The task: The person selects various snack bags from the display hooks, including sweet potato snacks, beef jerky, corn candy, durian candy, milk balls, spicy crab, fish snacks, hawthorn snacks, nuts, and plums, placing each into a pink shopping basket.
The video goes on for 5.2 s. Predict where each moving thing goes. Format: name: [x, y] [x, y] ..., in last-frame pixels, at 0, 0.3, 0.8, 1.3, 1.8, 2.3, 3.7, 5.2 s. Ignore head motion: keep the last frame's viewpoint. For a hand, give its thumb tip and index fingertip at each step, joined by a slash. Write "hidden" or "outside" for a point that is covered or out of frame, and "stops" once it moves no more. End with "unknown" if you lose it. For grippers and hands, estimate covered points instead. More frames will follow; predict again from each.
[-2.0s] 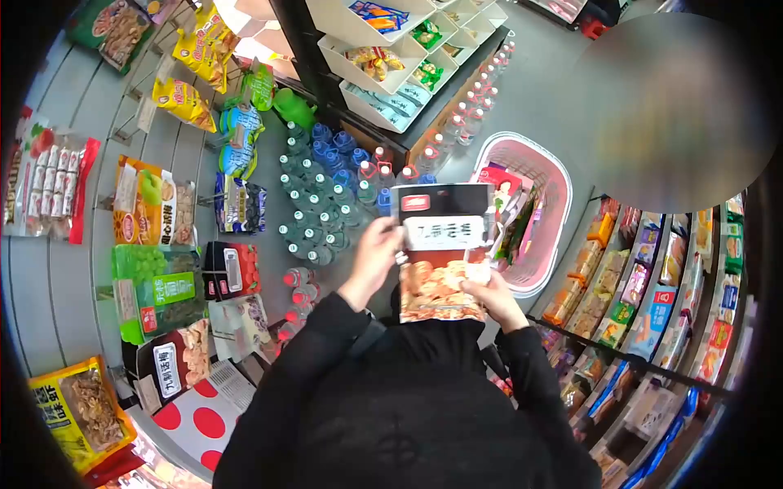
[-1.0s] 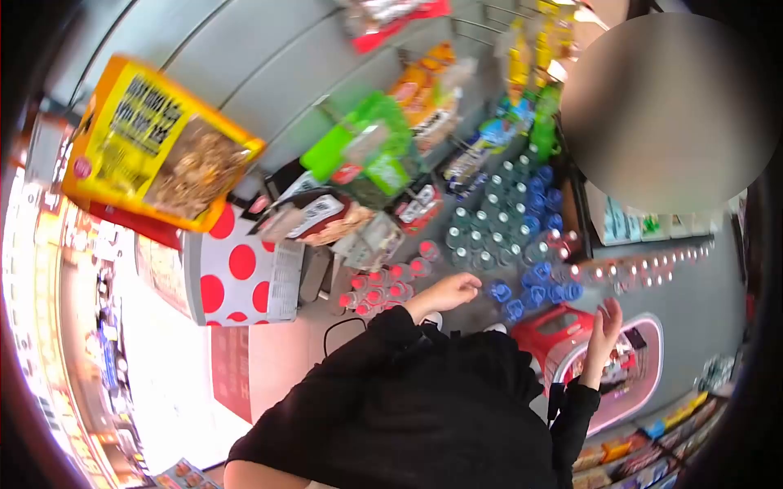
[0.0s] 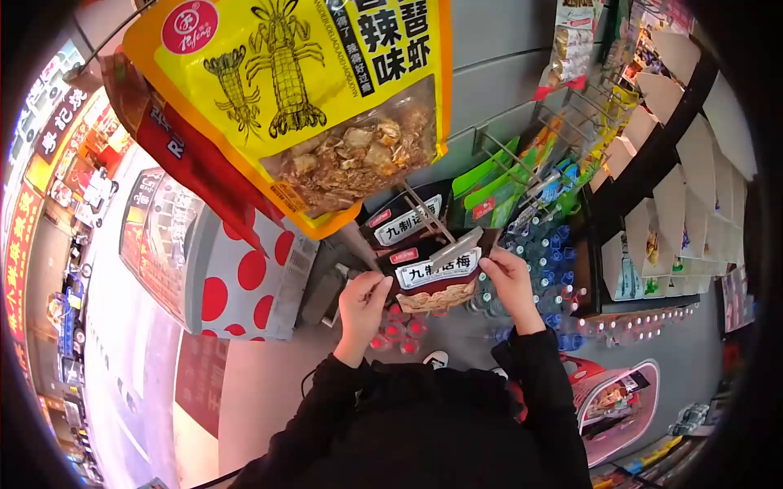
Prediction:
black and brown preserved plum bag: [437, 276] [442, 285] [479, 325] [601, 392] [628, 400] [638, 403] hidden hidden
green raisin bag: [499, 193] [499, 193] [499, 193] [499, 193] [499, 193] [499, 193] [499, 193] [523, 219]
left hand: [388, 281]/[384, 282] [391, 294]/[386, 294] [448, 317]/[444, 319] [619, 364]/[615, 365] [636, 392]/[636, 393] [651, 401]/[651, 395] [491, 260]/[482, 245] [486, 238]/[481, 235]
right hand: [482, 262]/[484, 263] [484, 270]/[485, 273] [527, 324]/[522, 322] [604, 423]/[604, 416] [633, 424]/[630, 421] [628, 418]/[633, 418] [593, 284]/[603, 257] [552, 214]/[545, 214]

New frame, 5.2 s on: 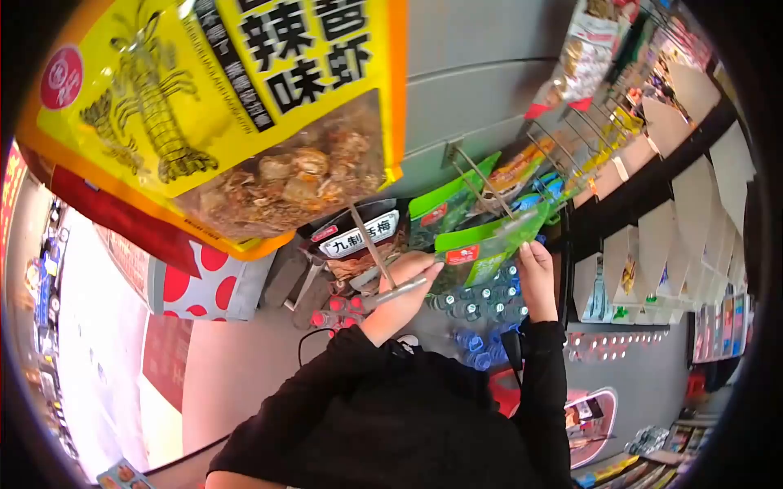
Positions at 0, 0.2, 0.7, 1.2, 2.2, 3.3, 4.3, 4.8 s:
green raisin bag: [489, 247] [476, 276] [550, 375] [583, 443] [544, 449] hidden hidden hidden
orange plum snack bag: [524, 164] [524, 164] [524, 164] [524, 164] [524, 164] [524, 164] [518, 174] [533, 197]
left hand: [441, 268]/[436, 263] [437, 285]/[432, 283] [537, 356]/[534, 355] [598, 419]/[597, 413] [554, 434]/[555, 431] [470, 277]/[472, 267] [498, 217]/[481, 183] [514, 210]/[511, 198]
right hand: [523, 243]/[516, 243] [516, 275]/[508, 275] [569, 404]/[563, 399] [573, 464]/[575, 459] [535, 461]/[538, 457] [555, 314]/[556, 293] [553, 166]/[555, 157] [570, 185]/[564, 184]

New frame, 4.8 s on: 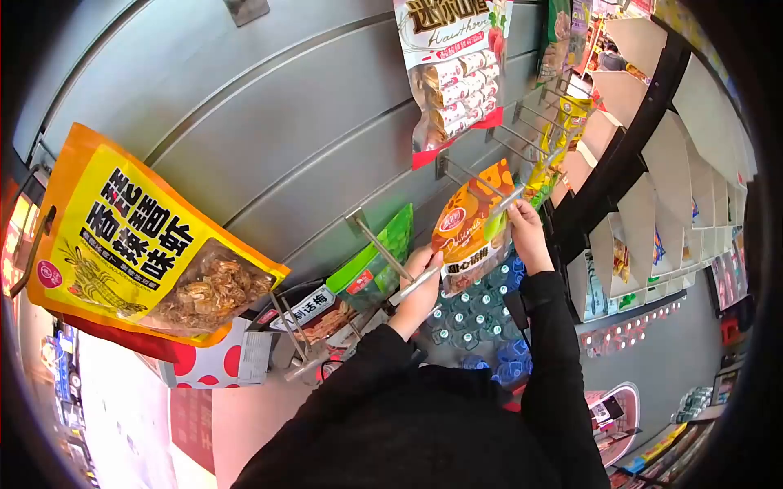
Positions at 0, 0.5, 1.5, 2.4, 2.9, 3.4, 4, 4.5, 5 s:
orange plum snack bag: [472, 230] [485, 245] [517, 332] [596, 451] [591, 410] [559, 391] [605, 464] [579, 470] [569, 468]
left hand: [441, 255]/[439, 242] [451, 271]/[452, 263] [491, 318]/[492, 320] [595, 432]/[601, 433] [573, 392]/[580, 390] [527, 373]/[536, 370] [601, 446]/[608, 446] [584, 450]/[587, 450] [574, 452]/[577, 453]
right hand: [511, 206]/[504, 206] [519, 215]/[512, 212] [553, 348]/[544, 346] [601, 472]/[599, 469] [610, 427]/[608, 421] [581, 408]/[579, 406] [612, 483]/[612, 478] outside/[577, 486] outside/[570, 485]

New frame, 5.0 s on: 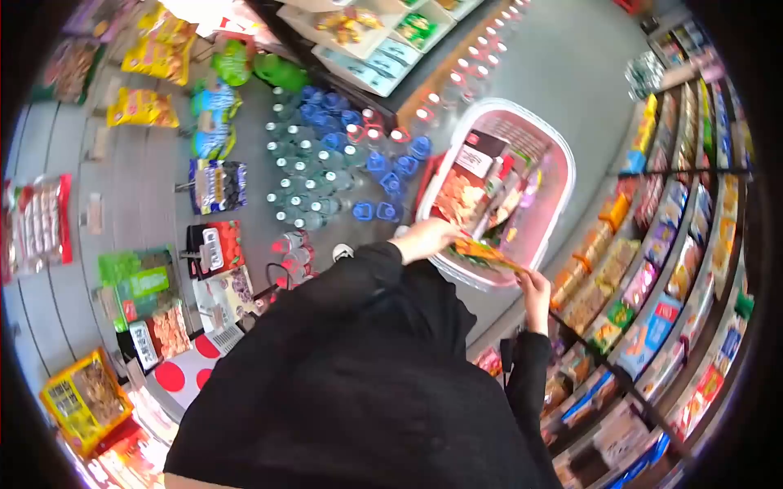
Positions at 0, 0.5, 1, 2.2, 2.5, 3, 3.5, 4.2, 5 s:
orange plum snack bag: [486, 254] [514, 235] [512, 241] stops
small yellow snack bag: [143, 109] [143, 109] [143, 109] [124, 101] [140, 101] [251, 145] [461, 225] [555, 186] [525, 201]
left hand: [453, 242]/[464, 237] [472, 223]/[476, 221] [305, 221]/[307, 203] [108, 119]/[110, 116] [120, 114]/[125, 112] [223, 134]/[233, 131] [463, 178]/[471, 179] [424, 182]/[430, 177] [255, 277]/[260, 267]
right hand: [523, 274]/[519, 268] [538, 255]/[539, 257] [585, 211]/[599, 191] [197, 139]/[194, 123] [208, 143]/[204, 127] [291, 167]/[310, 124] [438, 265]/[471, 227] [551, 200]/[569, 198] [324, 230]/[314, 207]

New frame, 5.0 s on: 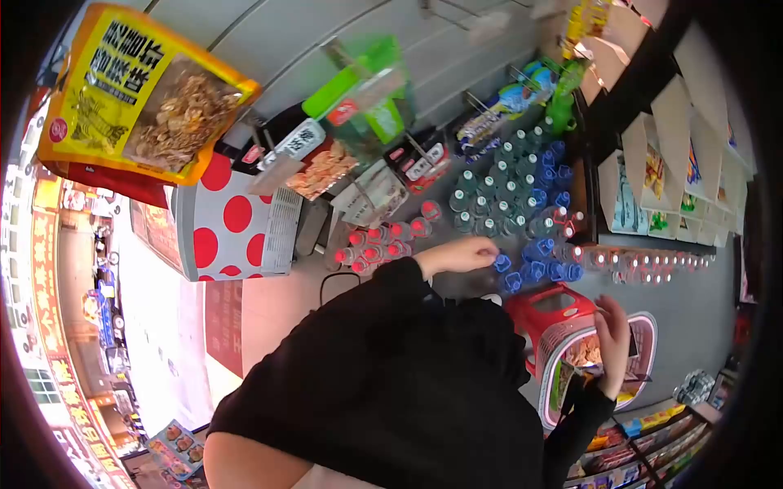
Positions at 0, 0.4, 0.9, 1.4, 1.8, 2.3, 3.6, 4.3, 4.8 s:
white dried fruit bag: [372, 196] [372, 196] [372, 211] [384, 220] [397, 247] [501, 336] [610, 346] stops
left hand: [492, 260]/[497, 254] [339, 215]/[340, 206] [348, 208]/[348, 210] [357, 220]/[359, 219] [368, 248]/[373, 247] [485, 313]/[501, 319] [573, 319]/[578, 314] [402, 166]/[402, 153] [410, 160]/[417, 152]
right hand: [598, 318]/[604, 298] [422, 212]/[416, 198] [381, 192]/[370, 180] [390, 201]/[388, 200] [413, 244]/[413, 233] [513, 369]/[526, 350] [575, 353]/[595, 342] [458, 160]/[460, 143] [445, 142]/[434, 129]

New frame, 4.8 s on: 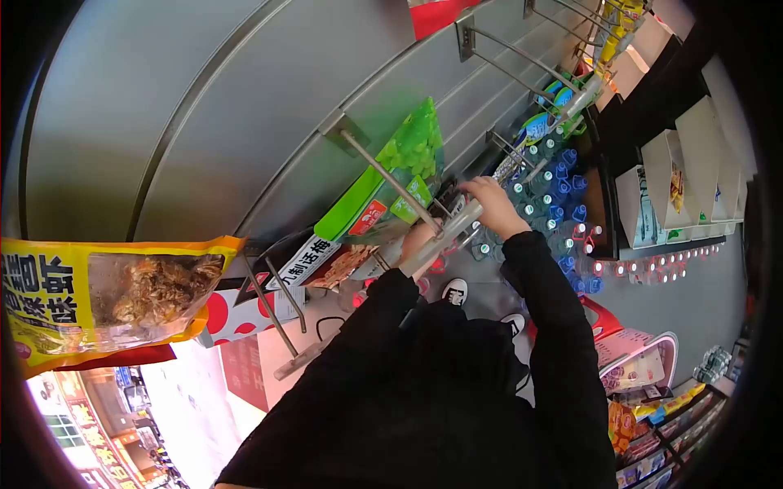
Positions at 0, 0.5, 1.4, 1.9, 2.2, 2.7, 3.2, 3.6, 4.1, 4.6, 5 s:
black and red bayberry bag: [455, 226] [462, 235] [518, 308] [629, 391] [638, 397] [642, 385] [641, 369] stops
dark blue blueberry snack bag: [507, 171] [507, 171] [507, 171] [507, 171] [507, 171] [507, 171] [507, 171] [507, 171] [509, 168] [512, 163] [521, 178]
left hand: [440, 231]/[447, 219] [447, 245]/[453, 233] [507, 319]/[516, 313] [664, 376]/[667, 366] [632, 391]/[636, 376] [626, 386]/[630, 373] [614, 384]/[619, 376] [581, 311]/[583, 296] [499, 176]/[496, 171] [500, 171]/[498, 170] [519, 179]/[514, 181]
right hand: [477, 203]/[464, 188] [487, 213]/[481, 210] [554, 313]/[556, 296] [609, 427]/[611, 415] [623, 424]/[625, 416] [629, 408]/[635, 401] [618, 406]/[636, 395] [635, 372]/[648, 348] [576, 251]/[575, 229] [566, 268]/[565, 253] [564, 278]/[562, 263]

